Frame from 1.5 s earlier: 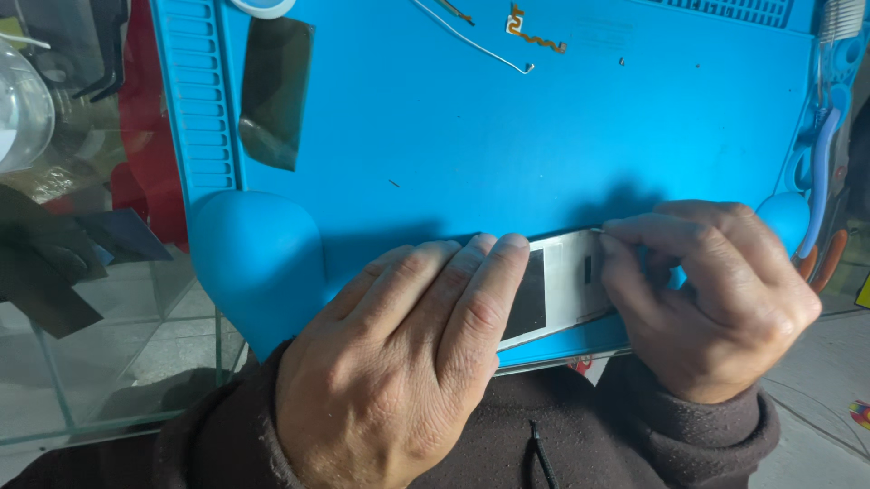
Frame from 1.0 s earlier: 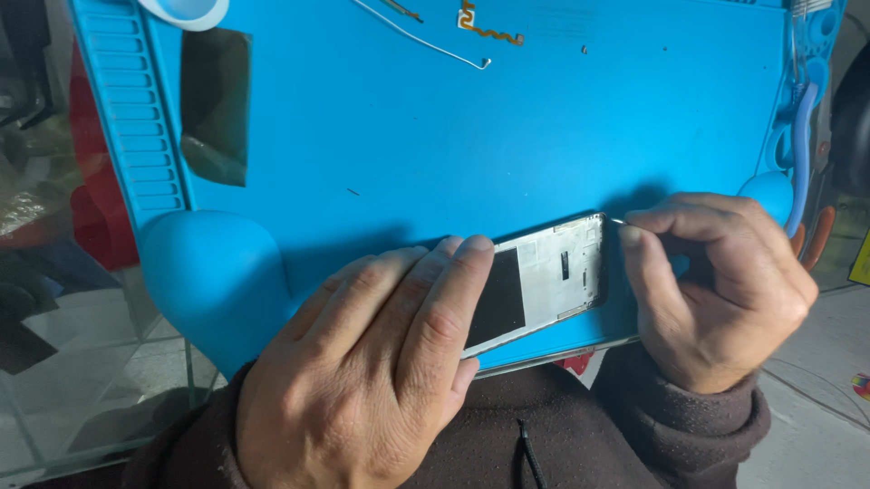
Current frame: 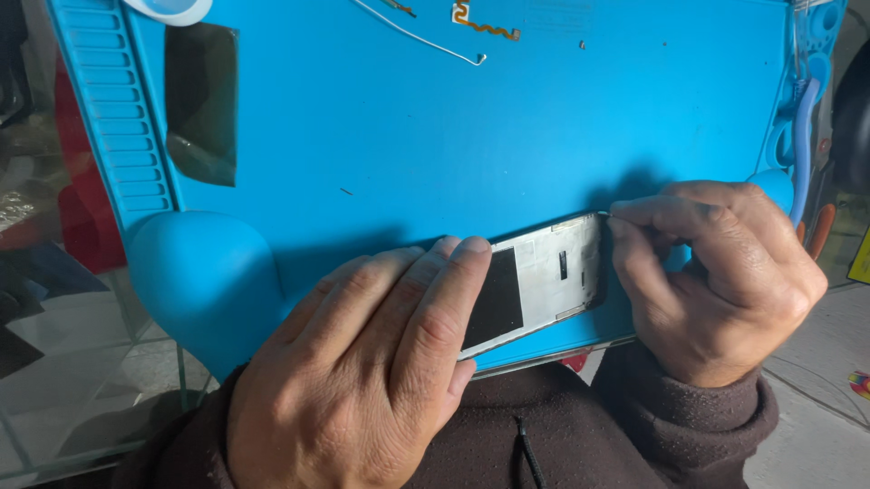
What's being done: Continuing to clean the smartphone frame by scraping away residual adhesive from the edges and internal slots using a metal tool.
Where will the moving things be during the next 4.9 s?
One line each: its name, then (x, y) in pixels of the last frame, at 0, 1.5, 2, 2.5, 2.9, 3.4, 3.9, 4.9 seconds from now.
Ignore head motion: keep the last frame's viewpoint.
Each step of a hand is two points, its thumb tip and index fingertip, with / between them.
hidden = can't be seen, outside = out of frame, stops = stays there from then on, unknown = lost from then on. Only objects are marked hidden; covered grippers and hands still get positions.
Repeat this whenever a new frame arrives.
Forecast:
thin metal scraping tool: (606, 215) (602, 218) (597, 217) (594, 217) (566, 225) (569, 225) (574, 222) (622, 264)
left hand: (462, 316)/(479, 245) (466, 320)/(476, 245) (476, 324)/(479, 247) (467, 300)/(480, 247) (471, 332)/(476, 250) (455, 312)/(472, 249) (464, 318)/(474, 248) (489, 318)/(488, 244)
right hand: (634, 199)/(628, 215) (621, 210)/(627, 216) (614, 206)/(618, 216) (612, 207)/(613, 215) (582, 212)/(587, 222) (583, 215)/(587, 224) (593, 206)/(595, 227) (635, 260)/(647, 278)

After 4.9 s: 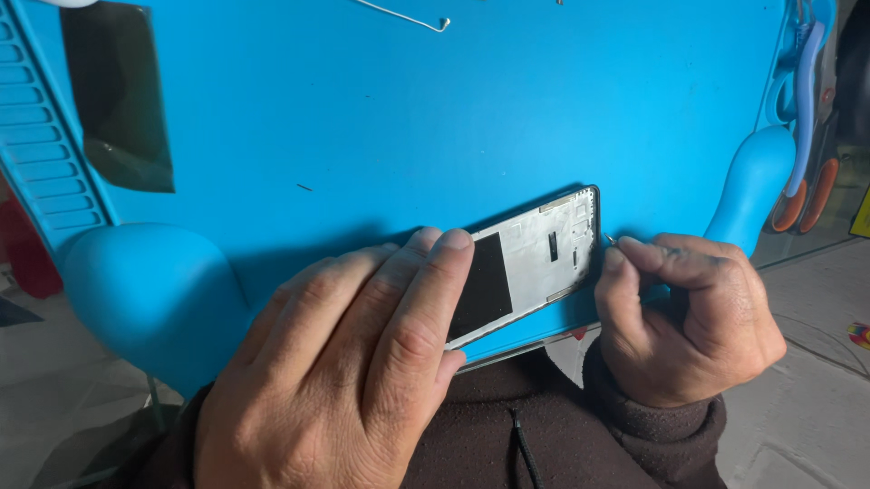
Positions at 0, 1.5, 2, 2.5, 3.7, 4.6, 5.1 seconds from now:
thin metal scraping tool: (613, 240) (607, 226) (606, 222) (605, 226) (604, 209) (606, 193) (603, 198)
left hand: (467, 315)/(458, 236) (480, 344)/(470, 237) (479, 344)/(465, 237) (485, 342)/(465, 238) (476, 336)/(462, 237) (474, 342)/(461, 240) (471, 331)/(461, 240)
right hand: (627, 235)/(640, 254) (630, 230)/(631, 254) (629, 237)/(629, 252) (626, 239)/(629, 261) (624, 214)/(625, 243) (617, 204)/(623, 222) (619, 209)/(625, 230)

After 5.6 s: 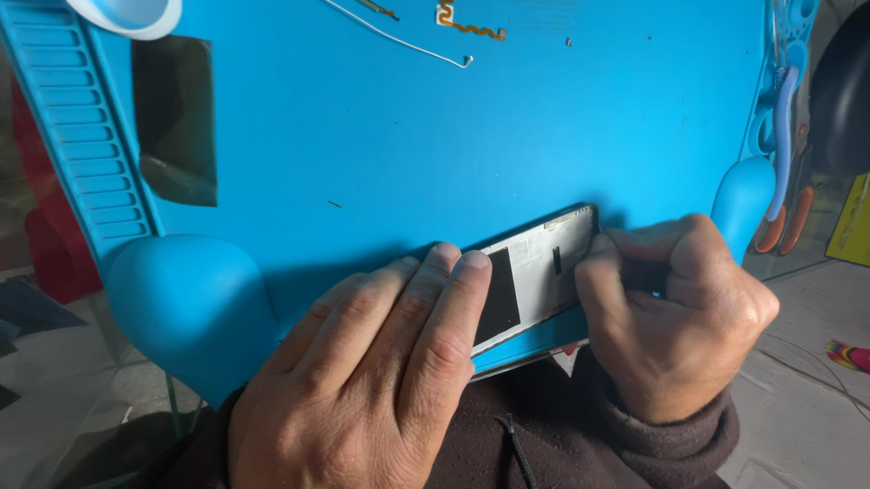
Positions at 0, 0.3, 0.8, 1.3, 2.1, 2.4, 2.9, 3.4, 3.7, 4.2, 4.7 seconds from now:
silver smartphone frame with black patch: (495, 295) (496, 294) (494, 293) (492, 295) (490, 293) (494, 290) (504, 289) (506, 287) (504, 289) (506, 293) (513, 291)
thin metal scraping tool: (600, 231) (601, 222) (601, 228) (599, 239) (601, 242) (605, 251) (619, 267) (609, 264) (623, 271) (632, 287) (608, 288)
left hand: (480, 315)/(479, 259) (482, 321)/(479, 259) (473, 311)/(476, 258) (465, 313)/(475, 258) (467, 315)/(475, 258) (474, 312)/(479, 259) (494, 338)/(485, 258) (494, 336)/(487, 256) (480, 332)/(485, 256) (468, 317)/(485, 254) (479, 311)/(490, 256)
right hand: (615, 240)/(621, 260) (615, 231)/(622, 250) (616, 240)/(620, 254) (614, 247)/(620, 260) (613, 248)/(617, 264) (609, 250)/(629, 271) (627, 263)/(643, 287) (618, 258)/(635, 284) (631, 268)/(645, 288) (641, 287)/(655, 283) (615, 278)/(629, 297)

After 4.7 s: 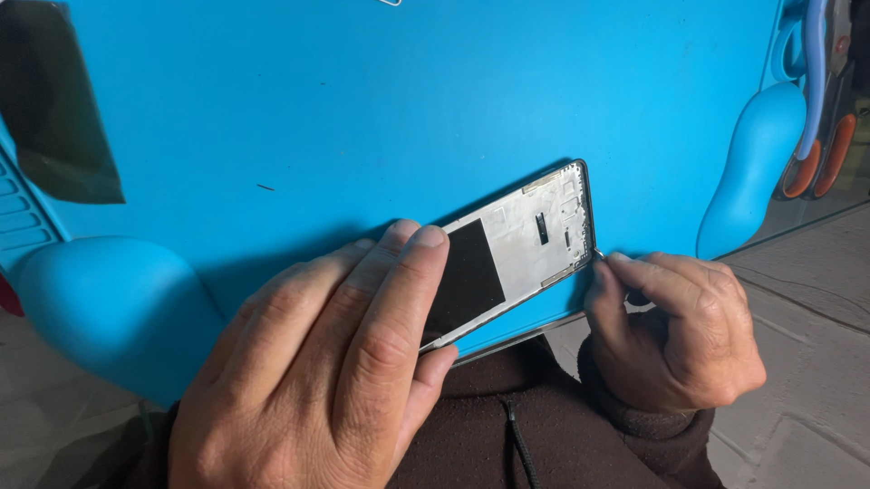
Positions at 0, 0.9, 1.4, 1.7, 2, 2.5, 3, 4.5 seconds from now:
silver smartphone frame with black patch: (468, 272) (465, 275) (460, 281) (457, 284) (456, 285) (460, 279) (460, 277) (435, 238)
thin metal scraping tool: (600, 254) (598, 246) (597, 248) (596, 244) (596, 250) (600, 251) (597, 247) (594, 237)
left hand: (436, 296)/(431, 235) (450, 345)/(433, 230) (453, 338)/(430, 239) (443, 339)/(426, 239) (447, 337)/(426, 239) (444, 322)/(428, 234) (448, 325)/(427, 233) (435, 278)/(417, 209)
right hand: (607, 242)/(622, 262) (627, 243)/(615, 273) (624, 240)/(616, 276) (629, 231)/(616, 270) (629, 244)/(619, 274) (614, 248)/(625, 270) (613, 257)/(630, 281) (605, 244)/(617, 272)

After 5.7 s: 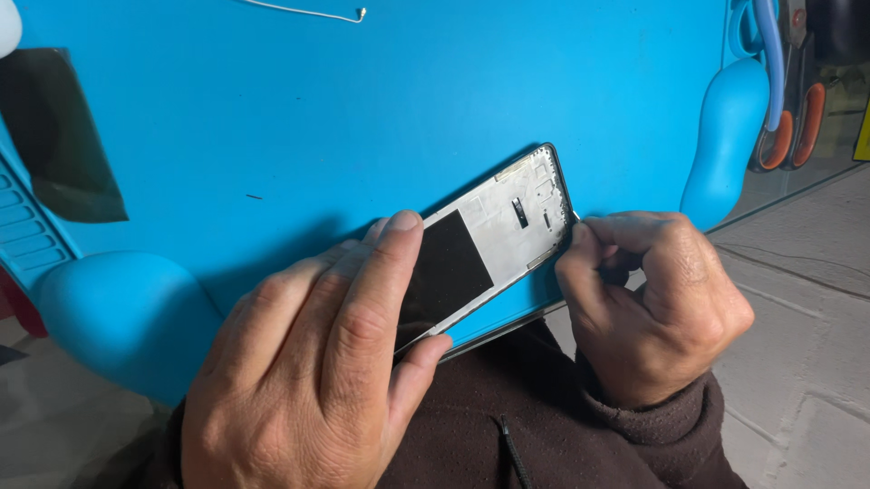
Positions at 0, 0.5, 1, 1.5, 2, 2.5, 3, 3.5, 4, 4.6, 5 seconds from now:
silver smartphone frame with black patch: (450, 264) (443, 262) (434, 265) (441, 259) (435, 258) (435, 257) (421, 252) (403, 252) (398, 268) (375, 327) (398, 315)
thin metal scraping tool: (576, 217) (570, 198) (578, 195) (571, 199) (566, 189) (562, 171) (557, 153) (543, 142) (513, 157) (487, 183) (471, 199)
left hand: (442, 298)/(403, 219) (440, 295)/(402, 223) (427, 298)/(395, 218) (440, 294)/(399, 213) (433, 293)/(396, 212) (428, 294)/(398, 213) (420, 321)/(392, 210) (405, 332)/(389, 210) (386, 291)/(373, 215) (376, 283)/(303, 232) (415, 403)/(184, 309)
right hand: (604, 220)/(595, 240) (605, 212)/(586, 224) (603, 203)/(606, 221) (592, 201)/(594, 226) (602, 209)/(585, 217) (605, 202)/(587, 208) (592, 175)/(582, 185) (572, 127)/(566, 141) (533, 125)/(537, 151) (388, 219)/(400, 239) (481, 176)/(498, 196)

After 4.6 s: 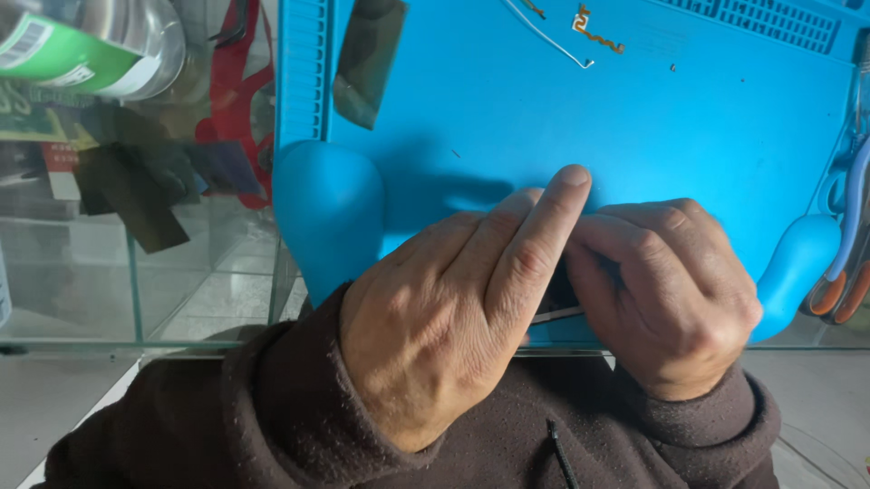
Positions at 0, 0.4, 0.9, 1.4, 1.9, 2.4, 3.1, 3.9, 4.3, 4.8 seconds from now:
silver smartphone frame with black patch: (560, 278) (555, 283) (530, 265) (519, 266) (519, 266) (495, 267) (483, 267) (457, 273) stops
thin metal scraping tool: (626, 221) (608, 229) (542, 225) (536, 224) (523, 226) (491, 230) (492, 232) hidden hidden hidden
left hand: (556, 252)/(573, 186) (493, 378)/(457, 206) (481, 317)/(450, 207) (487, 309)/(444, 211) (480, 337)/(447, 210) (478, 291)/(438, 205) (449, 272)/(436, 203) (430, 261)/(425, 196) (422, 260)/(425, 195) (422, 262)/(427, 196)
right hand: (572, 212)/(571, 230) (624, 214)/(634, 234) (555, 206)/(564, 218) (552, 205)/(559, 218) (541, 212)/(542, 221) (502, 223)/(512, 226) (502, 231)/(512, 232) (472, 224)/(480, 240) (486, 223)/(492, 236) (494, 215)/(495, 233)

